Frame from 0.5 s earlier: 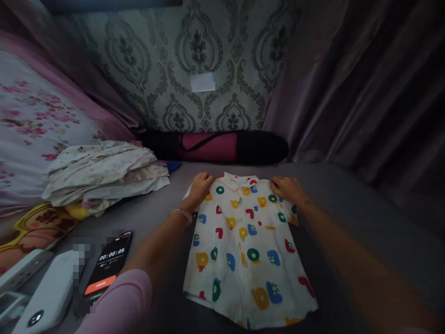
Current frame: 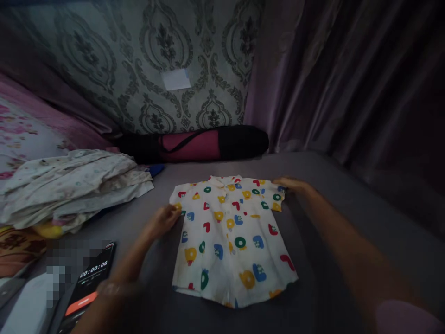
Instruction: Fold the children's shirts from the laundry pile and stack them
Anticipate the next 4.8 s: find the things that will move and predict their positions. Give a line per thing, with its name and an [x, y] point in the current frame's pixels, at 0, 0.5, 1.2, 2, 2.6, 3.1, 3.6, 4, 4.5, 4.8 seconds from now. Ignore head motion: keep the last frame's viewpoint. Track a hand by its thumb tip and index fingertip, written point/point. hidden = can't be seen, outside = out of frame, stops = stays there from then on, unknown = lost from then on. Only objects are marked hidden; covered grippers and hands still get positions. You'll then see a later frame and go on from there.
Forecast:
left hand: [181, 211]/[178, 215] [179, 273]/[170, 284] [171, 272]/[164, 259] [164, 199]/[164, 198] [178, 192]/[175, 192] [222, 229]/[225, 212] [190, 311]/[195, 265] [180, 221]/[175, 235] [170, 219]/[168, 217] [206, 201]/[200, 191]
right hand: [271, 181]/[274, 186] [282, 227]/[291, 238] [286, 260]/[288, 255] unknown

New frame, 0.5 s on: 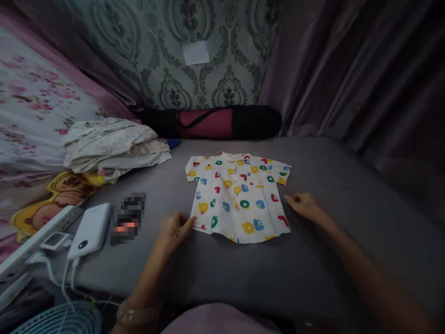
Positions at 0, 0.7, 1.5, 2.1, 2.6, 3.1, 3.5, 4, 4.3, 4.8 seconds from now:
left hand: [195, 216]/[188, 224] [190, 213]/[184, 207] [182, 165]/[182, 165] [194, 161]/[191, 161] [231, 193]/[235, 180] [204, 240]/[208, 214] [196, 182]/[191, 193] [188, 180]/[185, 179] [218, 169]/[214, 162] [213, 168]/[207, 160]
right hand: [284, 196]/[291, 206] [284, 218]/[286, 216] unknown

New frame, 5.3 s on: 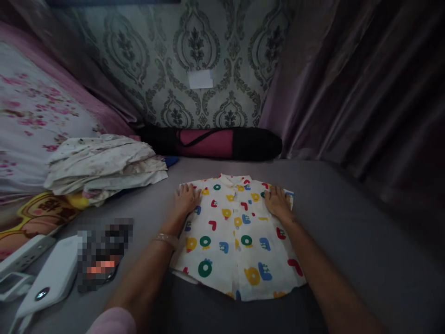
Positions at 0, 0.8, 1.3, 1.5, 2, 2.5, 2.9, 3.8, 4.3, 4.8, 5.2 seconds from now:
white children's shirt with colorful letter print: [236, 230] [236, 230] [236, 230] [236, 230] [231, 228] [231, 227] [234, 233] [228, 235] [227, 234] stops
left hand: [201, 191]/[194, 184] [230, 240]/[230, 219] [215, 270]/[221, 259] [244, 233]/[243, 237] [300, 206]/[294, 201] [294, 198]/[293, 197] [270, 179]/[268, 183] unknown
right hand: [265, 191]/[271, 185] [237, 235]/[234, 217] [273, 283]/[264, 266] [298, 259]/[297, 261] [296, 258]/[300, 257] [299, 265]/[297, 270] [291, 266]/[287, 262] [281, 289]/[269, 280] [249, 191]/[251, 183] [247, 191]/[252, 184] [248, 211]/[251, 199]

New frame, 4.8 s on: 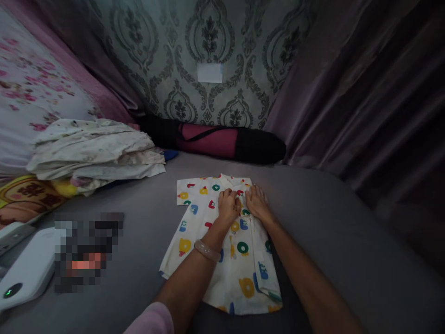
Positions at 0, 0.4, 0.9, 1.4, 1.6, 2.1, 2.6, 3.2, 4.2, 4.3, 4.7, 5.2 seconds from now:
white children's shirt with colorful letter print: [222, 237] [222, 237] [222, 237] [222, 237] [222, 236] [225, 236] [235, 239] [241, 242] [233, 236] stops
left hand: [237, 198]/[238, 194] [237, 199]/[239, 195] [238, 201]/[239, 197] [205, 185]/[204, 182] [179, 182]/[175, 180] [181, 186]/[179, 184] unknown
right hand: [247, 194]/[252, 187] [247, 215]/[250, 203] [252, 257]/[255, 234] [248, 281]/[249, 257] [208, 290]/[205, 267] [157, 272]/[168, 259] [185, 261]/[182, 265] [200, 281]/[192, 298] [237, 195]/[241, 192] [237, 195]/[243, 188] [241, 191]/[241, 181] [207, 191]/[212, 181]

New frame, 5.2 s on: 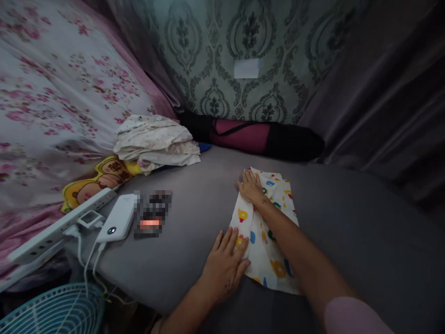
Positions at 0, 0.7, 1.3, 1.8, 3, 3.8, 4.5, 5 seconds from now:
white children's shirt with colorful letter print: [266, 225] [266, 225] [267, 222] [270, 223] [268, 224] [268, 217] [267, 204] [268, 203]
left hand: [248, 263]/[248, 240] [238, 272]/[246, 255] [230, 263]/[237, 259] [234, 262]/[238, 260] [227, 235]/[237, 232] [238, 230]/[243, 231] [241, 209]/[240, 200] [258, 228]/[258, 212]
right hand: [239, 183]/[243, 174] [234, 190]/[239, 181] [226, 216]/[233, 202] [246, 242]/[250, 223] [307, 265]/[304, 272] [307, 250]/[293, 243] [300, 228]/[300, 219] [278, 228]/[275, 212]

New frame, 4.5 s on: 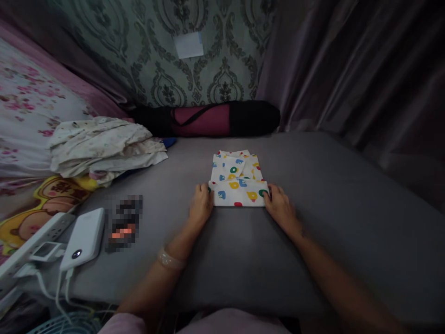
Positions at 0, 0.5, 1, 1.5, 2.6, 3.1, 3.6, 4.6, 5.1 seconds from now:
white children's shirt with colorful letter print: [237, 180] [237, 179] [237, 179] [237, 179] [237, 180] [237, 178] [240, 211] [235, 191] [235, 192]
left hand: [213, 191]/[211, 183] [231, 203]/[230, 189] [220, 193]/[220, 183] [199, 181]/[207, 184] [212, 205]/[223, 197] [215, 195]/[220, 191] [204, 233]/[212, 228] [209, 182]/[206, 182] [232, 186]/[228, 177]
right hand: [266, 192]/[267, 184] [249, 198]/[245, 185] [232, 196]/[230, 184] [217, 196]/[217, 183] [271, 207]/[260, 196] [268, 201]/[258, 189] [287, 234]/[271, 227] [262, 179]/[264, 181] [235, 189]/[233, 178]

